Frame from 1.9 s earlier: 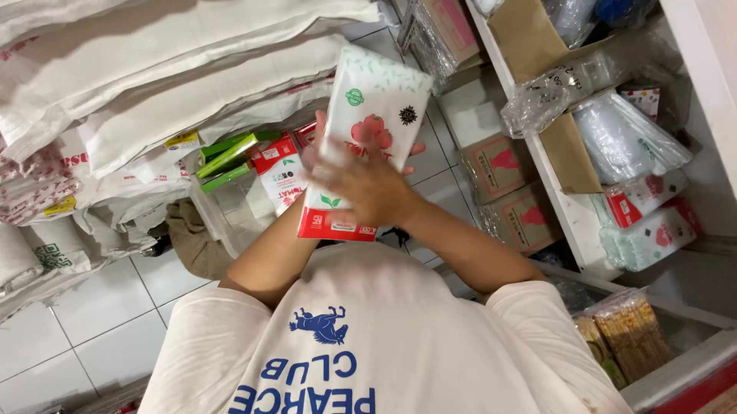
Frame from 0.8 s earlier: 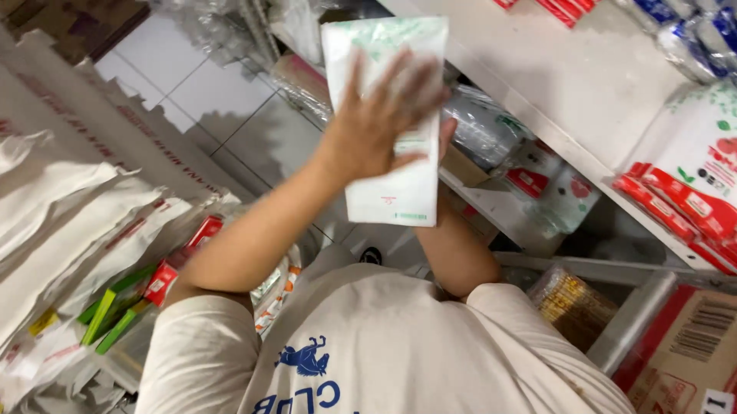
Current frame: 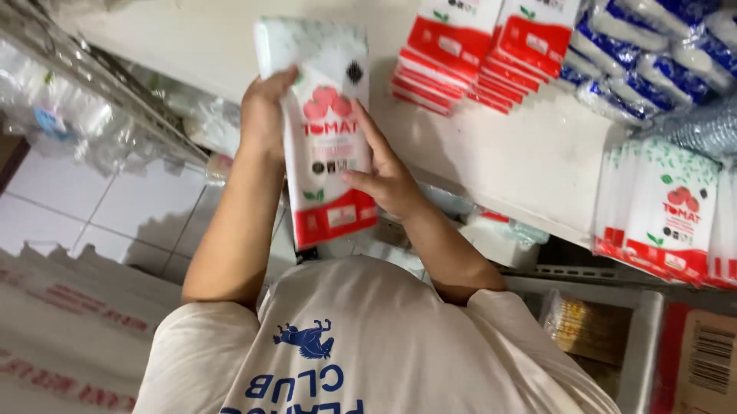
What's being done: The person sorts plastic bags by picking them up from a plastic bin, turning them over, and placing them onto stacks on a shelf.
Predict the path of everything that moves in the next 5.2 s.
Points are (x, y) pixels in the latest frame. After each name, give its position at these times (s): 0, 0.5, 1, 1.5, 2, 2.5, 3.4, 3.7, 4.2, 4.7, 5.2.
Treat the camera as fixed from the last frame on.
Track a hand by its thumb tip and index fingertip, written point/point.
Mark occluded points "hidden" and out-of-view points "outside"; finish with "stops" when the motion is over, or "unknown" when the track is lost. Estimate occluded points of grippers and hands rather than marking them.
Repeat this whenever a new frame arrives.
white and red TOMAT plastic bag pack: (322, 129) (382, 35) outside outside outside stops
white and red TOMAT plastic bag pack: outside outside outside outside outside outside outside (162, 403) (159, 409) outside (95, 409)
left hand: (293, 69)/(307, 63) outside outside outside (306, 67)/(316, 72) (157, 299)/(170, 290) outside outside/(169, 413) (154, 406)/(182, 383) outside/(47, 400) (56, 392)/(84, 333)
right hand: (344, 179)/(353, 108) (394, 106)/(401, 74) (396, 68)/(398, 44) (389, 72)/(387, 46) (376, 112)/(366, 96) (229, 266)/(205, 261) (182, 396)/(181, 384) (185, 392)/(183, 377) outside/(139, 406) outside/(77, 408) (102, 396)/(71, 348)

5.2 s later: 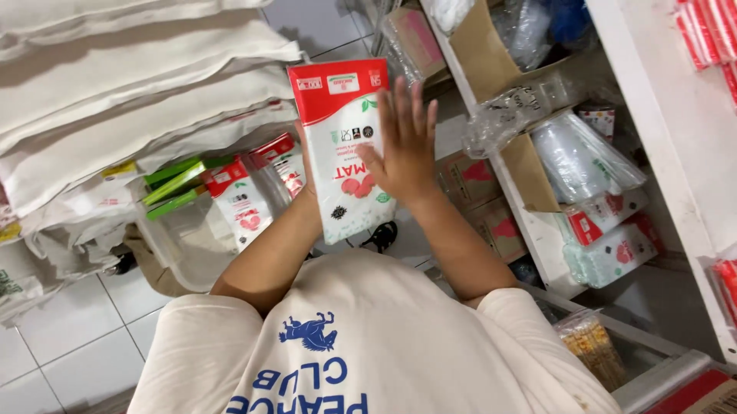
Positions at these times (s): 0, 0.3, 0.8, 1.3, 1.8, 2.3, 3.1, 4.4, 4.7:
white and red TOMAT plastic bag pack: (348, 149) (438, 153) (556, 129) (565, 119) (623, 69) outside outside outside outside
left hand: (290, 115)/(351, 88) (385, 111)/(450, 105) (458, 113)/(506, 128) (513, 69)/(599, 66) (567, 22)/(623, 14) outside outside (661, 7)/outside (483, 59)/(486, 38)
right hand: (354, 145)/(385, 87) (404, 138)/(425, 72) (614, 117)/(622, 104) (508, 219)/(508, 184) (637, 77)/(700, 2) (658, 86)/(660, 77) outside (734, 58)/(722, 30) (590, 47)/(570, 24)

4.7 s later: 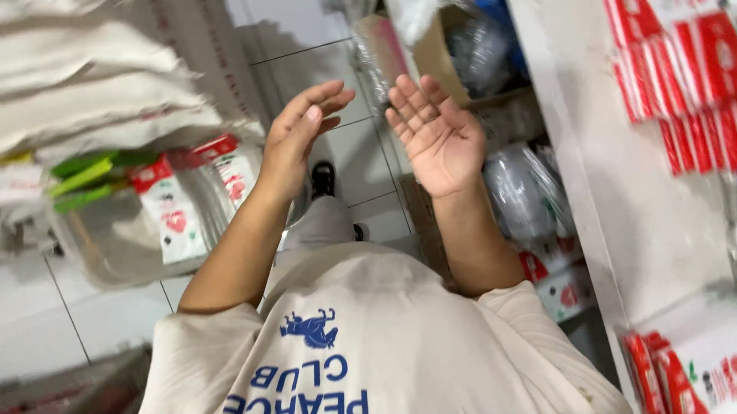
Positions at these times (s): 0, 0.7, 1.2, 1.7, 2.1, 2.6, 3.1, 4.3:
white and red TOMAT plastic bag pack: (170, 213) (170, 213) (202, 194) (210, 191) (176, 192) (234, 204) (310, 197) (609, 164)
left hand: (316, 109)/(337, 85) (139, 203)/(151, 200) (174, 203)/(168, 205) (192, 211)/(201, 215) (212, 221)/(228, 220) (160, 177)/(263, 179) (253, 150)/(330, 148) (549, 305)/(597, 255)
right hand: (449, 108)/(426, 83) (192, 173)/(185, 173) (195, 199)/(202, 188) (201, 193)/(205, 178) (197, 195)/(184, 191) (201, 183)/(175, 172) (299, 212)/(288, 164) (657, 220)/(586, 131)

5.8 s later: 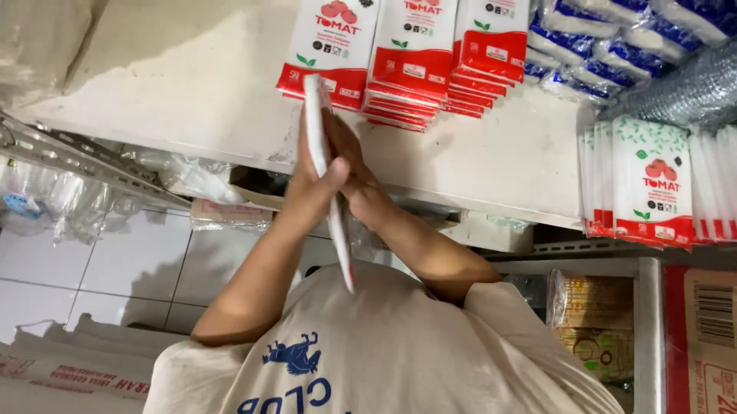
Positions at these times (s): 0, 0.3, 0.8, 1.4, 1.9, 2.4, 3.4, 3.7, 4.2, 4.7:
white and red TOMAT plastic bag pack: (328, 178) (308, 145) (336, 76) (355, 71) (343, 47) (329, 61) stops
left hand: (336, 152)/(318, 101) (266, 103)/(273, 86) (308, 26)/(316, 23) (330, 14)/(329, 0) (307, 65)/(293, 37) (260, 265)/(246, 233) outside outside outside outside
right hand: (329, 167)/(329, 117) (329, 179)/(334, 120) (369, 145)/(359, 126) (393, 139)/(360, 121) (365, 164)/(325, 146) (326, 221)/(292, 223) outside outside outside outside

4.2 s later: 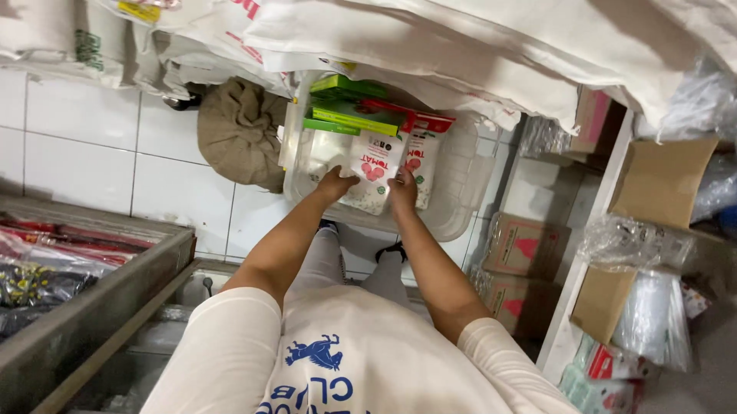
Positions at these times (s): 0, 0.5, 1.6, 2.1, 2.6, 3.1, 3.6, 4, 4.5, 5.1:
white and red TOMAT plastic bag pack: (375, 161) (374, 169) (517, 272) (640, 367) outside outside outside outside outside outside
left hand: (359, 178)/(341, 167) (363, 170)/(354, 174) (427, 185)/(512, 198) (551, 265)/(594, 248) (734, 351)/outside outside outside outside outside outside
right hand: (389, 174)/(398, 161) (375, 171)/(384, 146) (495, 260)/(568, 237) (591, 282)/(710, 257) (624, 387)/(713, 364) outside outside outside outside outside

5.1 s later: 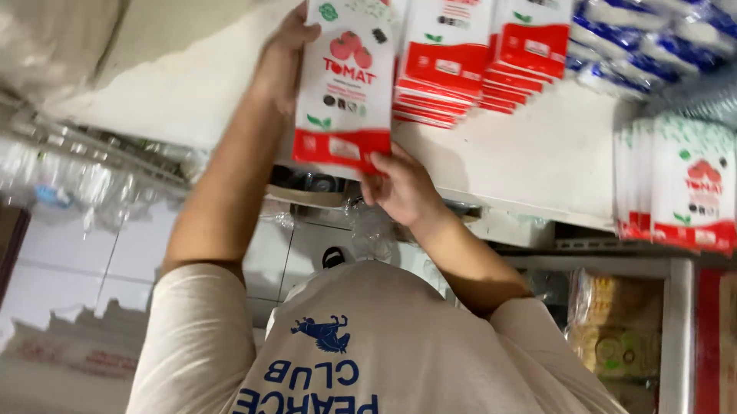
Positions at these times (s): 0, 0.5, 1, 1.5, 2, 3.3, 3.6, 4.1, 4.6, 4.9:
white and red TOMAT plastic bag pack: (348, 78) (373, 22) (359, 27) (296, 42) (296, 42) hidden hidden hidden hidden hidden
left hand: (310, 39)/(323, 15) outside (343, 12)/outside (216, 220)/(196, 194) (179, 409)/(177, 382) outside outside outside outside outside
right hand: (376, 155)/(362, 141) (383, 125)/(370, 105) (371, 137)/(352, 118) (286, 204)/(262, 201) (206, 357)/(191, 361) outside outside outside outside outside

